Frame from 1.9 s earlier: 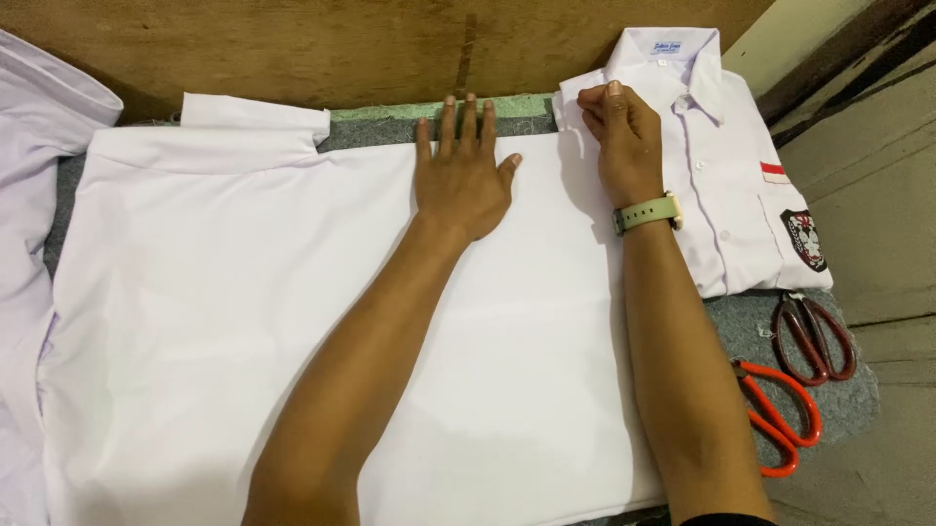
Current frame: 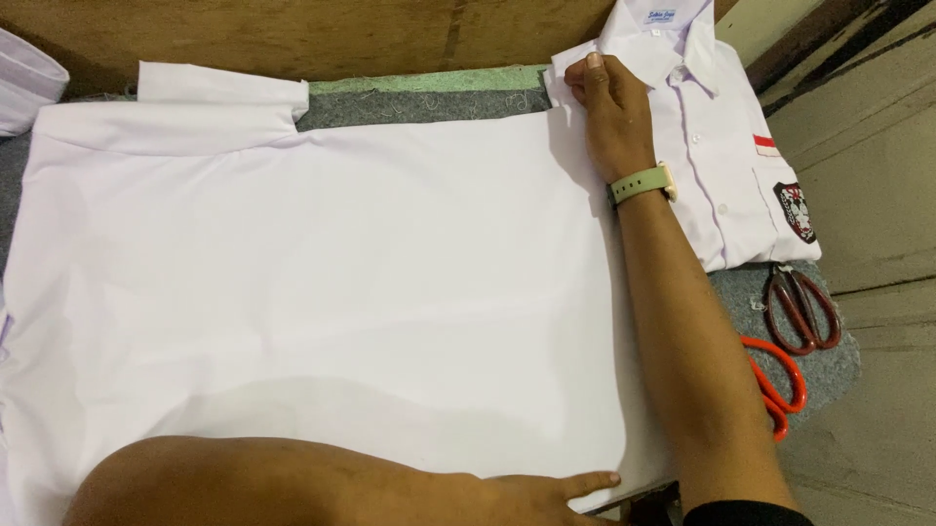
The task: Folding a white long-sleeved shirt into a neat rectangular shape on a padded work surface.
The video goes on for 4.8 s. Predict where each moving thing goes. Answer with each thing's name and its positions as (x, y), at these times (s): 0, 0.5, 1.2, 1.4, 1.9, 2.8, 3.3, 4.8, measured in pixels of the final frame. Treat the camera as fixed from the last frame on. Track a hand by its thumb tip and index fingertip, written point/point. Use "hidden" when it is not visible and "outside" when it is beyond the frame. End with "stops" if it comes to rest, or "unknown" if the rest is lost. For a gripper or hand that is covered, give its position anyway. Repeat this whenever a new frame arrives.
white shirt with plain back showing: (314, 314) (349, 302) (374, 305) (368, 301) (351, 316) stops
right hand: (596, 54)/(571, 79) (588, 65)/(567, 80) (590, 63)/(570, 81) (590, 64)/(570, 81) (549, 82)/(541, 79) (583, 74)/(579, 39) (582, 381)/(599, 301) (588, 408)/(603, 341)

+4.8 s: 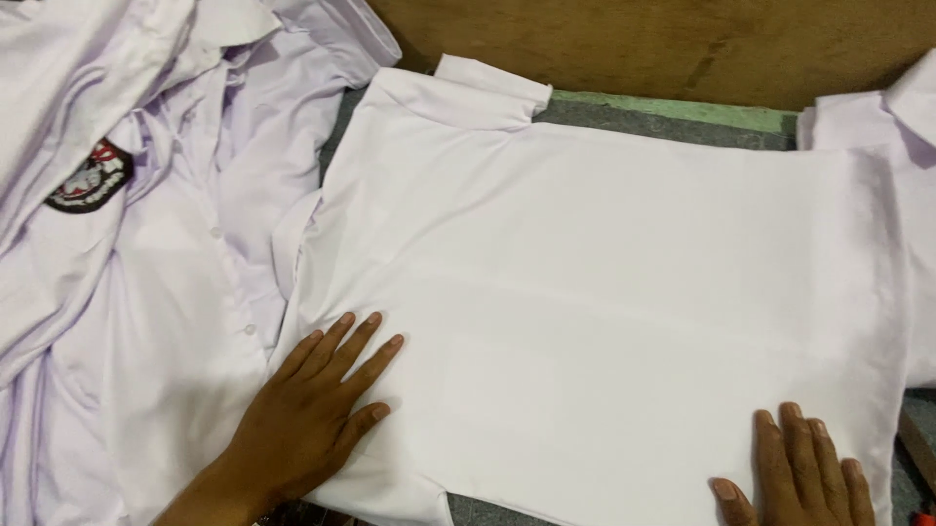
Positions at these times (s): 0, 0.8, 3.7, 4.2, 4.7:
left hand: (386, 407)/(401, 341) (296, 505)/(304, 414) unknown

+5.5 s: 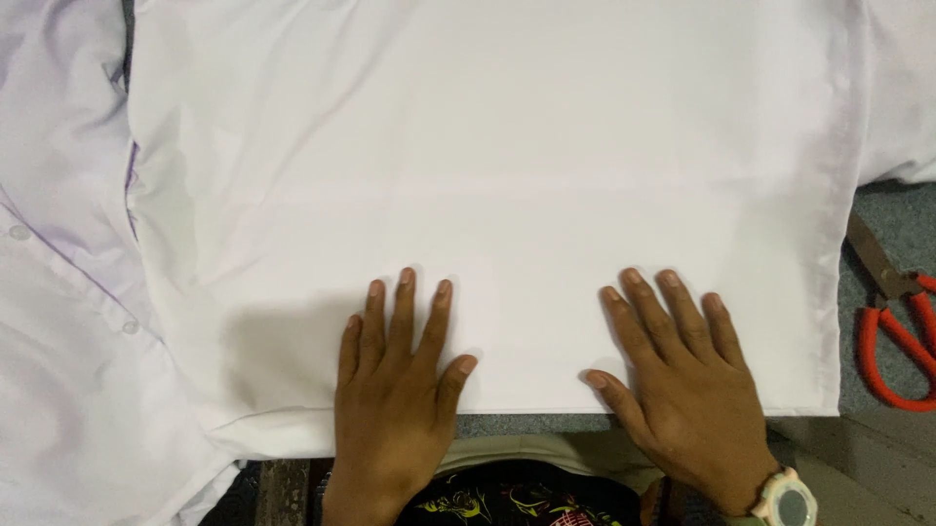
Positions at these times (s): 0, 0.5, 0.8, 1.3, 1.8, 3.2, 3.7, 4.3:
white shirt with plain back showing: (490, 190) (490, 190) (490, 190) (490, 190) (484, 197) (480, 187) (476, 188) (479, 206)
left hand: (467, 356)/(445, 286) (334, 434)/(300, 360) (386, 475)/(345, 421) (416, 489)/(341, 413) (233, 443)/(231, 477) (149, 361)/(163, 339) (191, 313)/(183, 236) outside/(284, 514)
right hand: (590, 377)/(607, 293) (679, 411)/(699, 331) (637, 475)/(659, 393) (623, 462)/(655, 395) (735, 427)/(717, 370) (824, 311)/(822, 303) (817, 291)/(815, 275) (807, 426)/(776, 389)

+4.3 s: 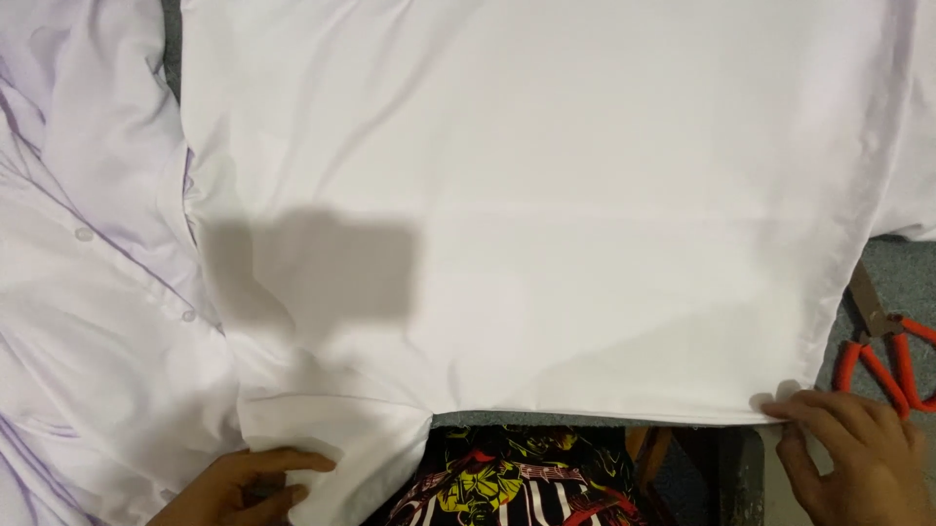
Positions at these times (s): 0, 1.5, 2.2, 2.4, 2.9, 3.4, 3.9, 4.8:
left hand: (309, 491)/(331, 476) (445, 333)/(417, 262) (448, 320)/(441, 259) (381, 319)/(367, 256) (364, 331)/(349, 264) (314, 344)/(318, 299) (527, 85)/(513, 14) outside
right hand: (793, 432)/(771, 399) (572, 334)/(615, 263) (494, 342)/(511, 261) (531, 350)/(540, 273) (686, 357)/(700, 284) (702, 360)/(718, 285) (536, 88)/(551, 28) unknown

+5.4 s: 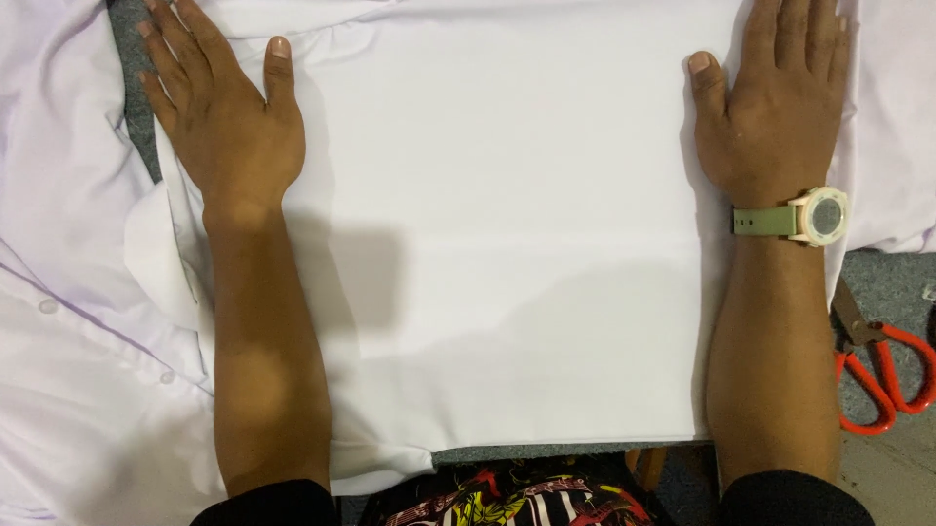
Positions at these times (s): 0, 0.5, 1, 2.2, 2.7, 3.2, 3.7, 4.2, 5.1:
white shirt with plain back showing: (505, 237) (505, 237) (505, 237) (505, 237) (504, 241) (505, 239) (511, 240) (521, 268) (521, 284)
left hand: (270, 39)/(175, 1) (347, 54)/outside (478, 69)/outside (59, 6)/outside outside outside outside (212, 219)/(221, 186) (136, 173)/(113, 127)
right hand: (698, 53)/outside (617, 47)/outside (566, 53)/outside outside outside outside outside (905, 93)/(869, 103) (845, 128)/(883, 101)

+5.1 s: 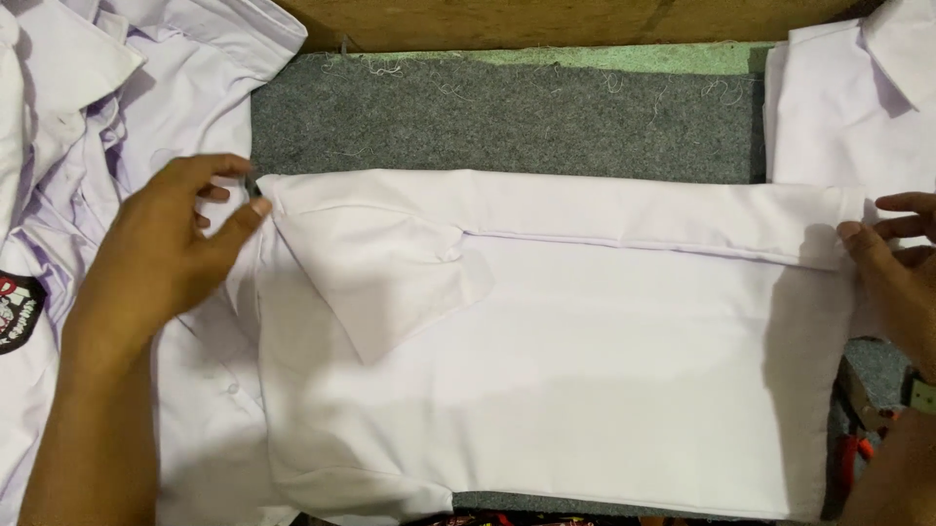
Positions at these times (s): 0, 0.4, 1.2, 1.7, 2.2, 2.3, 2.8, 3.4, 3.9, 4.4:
left hand: (266, 212)/(254, 177) (271, 185)/(268, 179) (434, 321)/(449, 308) (450, 325)/(461, 302) (468, 307)/(472, 310) (468, 310)/(475, 312) (475, 368)/(481, 340) (266, 169)/(279, 143) (271, 176)/(282, 146) (266, 192)/(295, 165)
right hand: (849, 225)/(882, 205) (850, 209)/(873, 214) (440, 214)/(434, 204) (434, 216)/(435, 205) (437, 214)/(436, 207) (438, 215)/(437, 208) (442, 212)/(436, 204) (372, 195)/(362, 181) (375, 159)/(376, 152) (368, 191)/(363, 180)

